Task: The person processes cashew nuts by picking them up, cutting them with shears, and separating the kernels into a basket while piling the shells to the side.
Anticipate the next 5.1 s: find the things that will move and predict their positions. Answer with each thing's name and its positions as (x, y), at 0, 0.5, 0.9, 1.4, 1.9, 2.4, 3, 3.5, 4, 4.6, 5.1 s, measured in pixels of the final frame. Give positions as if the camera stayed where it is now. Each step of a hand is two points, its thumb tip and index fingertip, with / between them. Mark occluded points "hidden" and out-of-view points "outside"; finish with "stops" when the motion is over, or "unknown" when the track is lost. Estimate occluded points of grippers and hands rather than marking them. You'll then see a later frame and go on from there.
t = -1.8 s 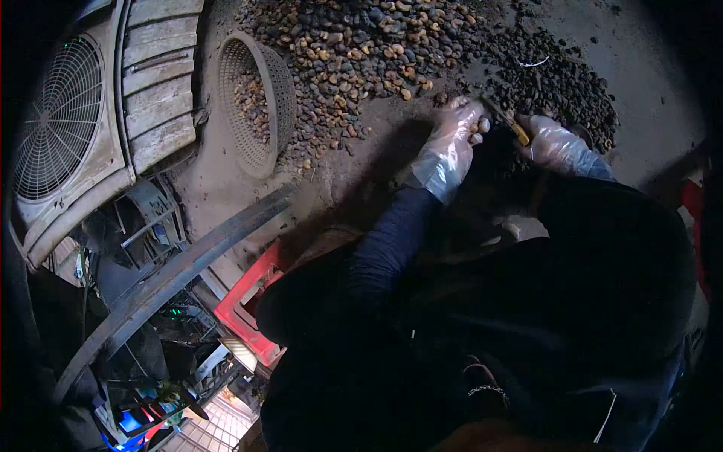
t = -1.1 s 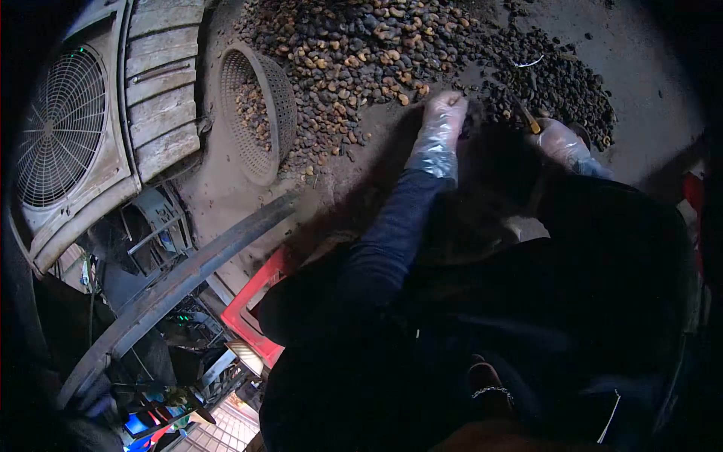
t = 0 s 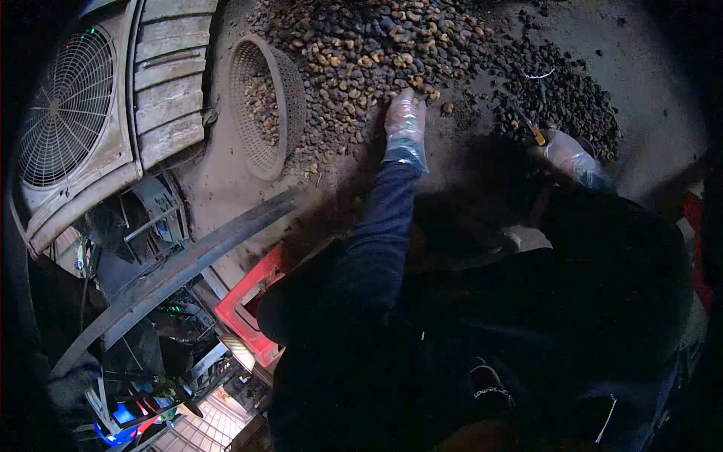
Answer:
yellow-handled shears: (533, 129) (510, 141) (510, 146) (523, 137) (515, 136) (518, 138) (519, 139) (514, 139) (517, 140) stops
handful of cashew nuts: hidden (463, 116) (479, 133) (471, 122) (462, 111) (484, 139) (480, 132) (475, 125) (478, 131) (467, 140) (475, 140)
left hand: (418, 99)/(413, 96) (459, 118)/(460, 111) (481, 129)/(479, 126) (448, 98)/(444, 90) (455, 91)/(457, 91) (480, 118)/(483, 120) (455, 95)/(456, 93) (472, 112)/(473, 112) (477, 117)/(483, 111) (469, 124)/(475, 117) (458, 110)/(454, 103)
right hand: (532, 152)/(536, 139) (520, 163)/(521, 149) (520, 165)/(519, 152) (524, 154)/(528, 143) (519, 155)/(523, 139) (522, 157)/(524, 142) (523, 155)/(525, 141) (519, 157)/(522, 136) (515, 163)/(516, 149) (518, 159)/(522, 151) (522, 160)/(527, 147)

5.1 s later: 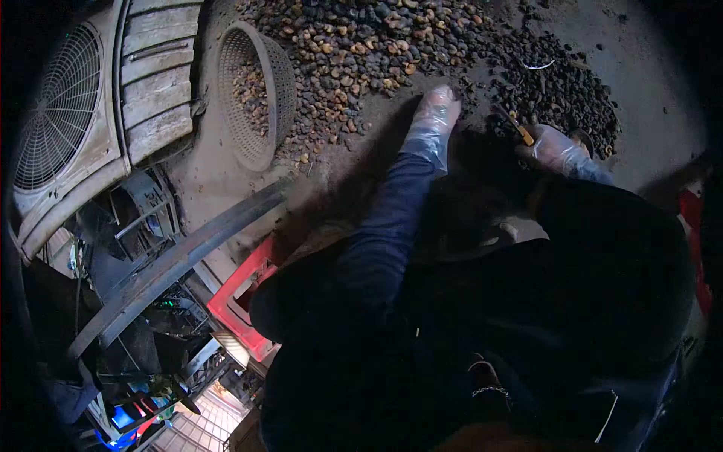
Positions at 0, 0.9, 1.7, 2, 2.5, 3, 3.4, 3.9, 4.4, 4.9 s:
handful of cashew nuts: (473, 129) (487, 130) hidden hidden (471, 120) (471, 139) (456, 127) (436, 113) (479, 130) (468, 117)
left hand: (454, 98)/(451, 92) (486, 112)/(489, 116) (412, 83)/(406, 78) (434, 91)/(426, 89) (471, 105)/(470, 102) (477, 122)/(480, 118) (398, 92)/(396, 89) (437, 94)/(438, 93) (478, 110)/(480, 112) (422, 83)/(413, 79)

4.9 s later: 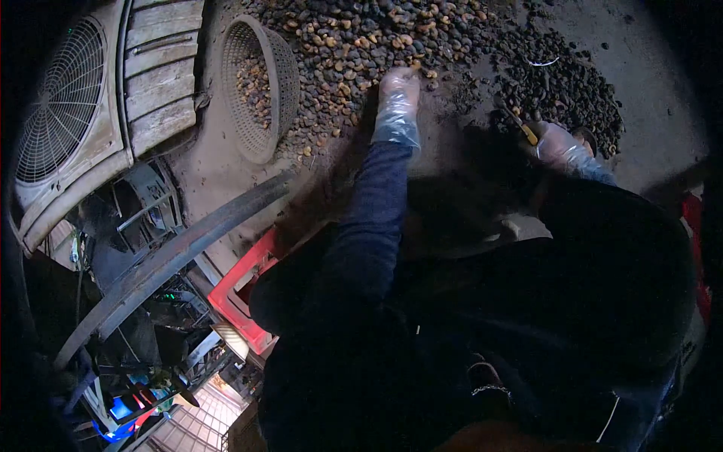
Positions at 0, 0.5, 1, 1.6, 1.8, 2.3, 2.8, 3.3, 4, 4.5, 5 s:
yellow-handled shears: (524, 129) (517, 128) (520, 128) (525, 125) (524, 127) (518, 129) (527, 127) (561, 125) (599, 125) hidden hidden
handful of cashew nuts: (471, 111) (461, 100) (474, 113) (478, 118) (479, 120) (483, 125) (493, 129) hidden hidden hidden hidden
left hand: (426, 77)/(416, 73) (470, 105)/(462, 92) (486, 118)/(485, 109) (397, 89)/(391, 85) (421, 90)/(420, 86) (480, 101)/(481, 103) (488, 108)/(491, 108) outside outside (280, 88)/(272, 75) (278, 159)/(266, 135)
right hand: (525, 145)/(525, 131) (522, 145)/(526, 127) (520, 143)/(522, 132) (524, 144)/(525, 129) (524, 144)/(526, 127) (522, 146)/(525, 123) (529, 148)/(530, 126) (555, 141)/(557, 127) (589, 142)/(594, 120) (572, 56)/(550, 30) (499, 89)/(490, 74)

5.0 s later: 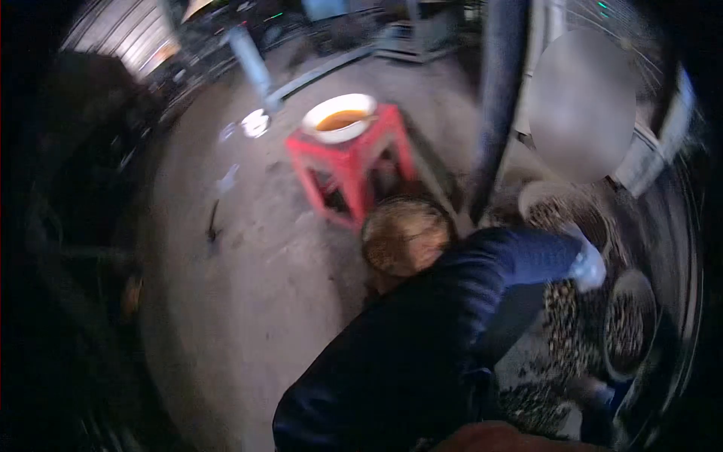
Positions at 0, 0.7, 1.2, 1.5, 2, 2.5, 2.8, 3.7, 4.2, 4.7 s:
handful of cashew nuts: hidden hidden hidden hidden (561, 360) (554, 381) (552, 383) hidden hidden (552, 377)
left hand: (583, 293)/(588, 282) (573, 315)/(579, 313) (555, 306)/(557, 308) (555, 329)/(558, 322) (568, 358)/(566, 358) (562, 377)/(560, 377) (561, 379)/(559, 379) (553, 363)/(553, 362) (552, 350)/(551, 347) (559, 379)/(559, 382)
right hand: (569, 386)/(570, 380) (565, 425)/(569, 426) (554, 428)/(559, 428) (544, 419)/(553, 414) (539, 419)/(545, 415) (541, 408)/(547, 404) (533, 410)/(541, 406) (534, 416)/(535, 416) (536, 414)/(538, 413) (530, 410)/(532, 412)

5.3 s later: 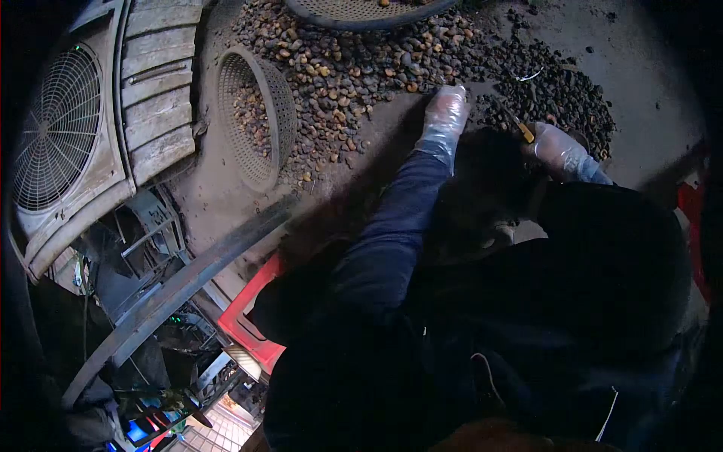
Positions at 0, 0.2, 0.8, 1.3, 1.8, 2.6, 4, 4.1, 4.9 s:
yellow-handled shears: (521, 127) (521, 129) (514, 137) (519, 134) (521, 133) (519, 128) (507, 140) stops
handful of cashew nuts: (471, 136) (472, 136) (477, 132) (359, 40) hidden hidden hidden hidden hidden
left hand: (468, 97)/(461, 91) (465, 99)/(460, 94) (478, 116)/(480, 113) (351, 37)/(360, 32) (427, 76)/(423, 61) (402, 102)/(409, 98) (460, 116)/(452, 96) (468, 125)/(461, 98) (411, 117)/(399, 103)

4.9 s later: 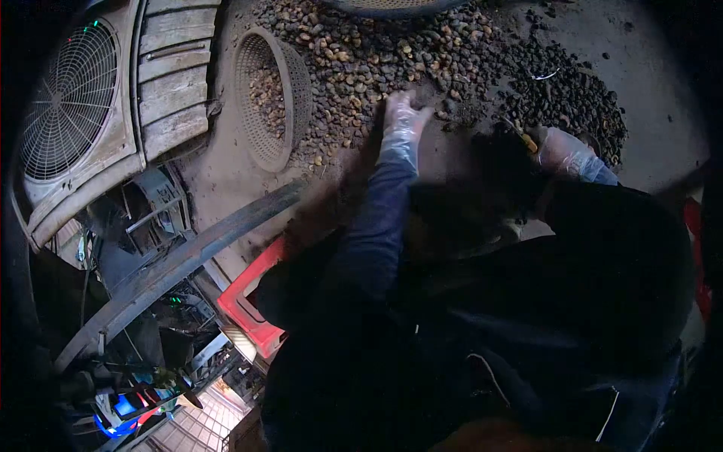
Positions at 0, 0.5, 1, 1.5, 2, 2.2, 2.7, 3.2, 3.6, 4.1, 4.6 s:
handful of cashew nuts: (476, 112) (474, 112) (483, 126) (480, 123) (476, 120) (484, 127) (483, 129) (490, 131) (476, 136) (478, 129) (481, 121)
left hand: (427, 107)/(415, 93) (475, 119)/(469, 96) (492, 136)/(482, 103) (456, 104)/(451, 99) (478, 101)/(478, 101) (483, 106)/(485, 109) (483, 110)/(481, 112) (486, 113)/(485, 117) (473, 116)/(477, 114) (445, 114)/(442, 115) (482, 107)/(482, 103)
right hand: (535, 156)/(533, 143) (532, 152)/(529, 132) (535, 160)/(535, 143) (536, 150)/(538, 140) (532, 149)/(536, 134) (534, 153)/(530, 124) (532, 153)/(528, 122) (538, 159)/(534, 141) (532, 150)/(534, 140) (538, 147)/(542, 134) (529, 151)/(533, 131)

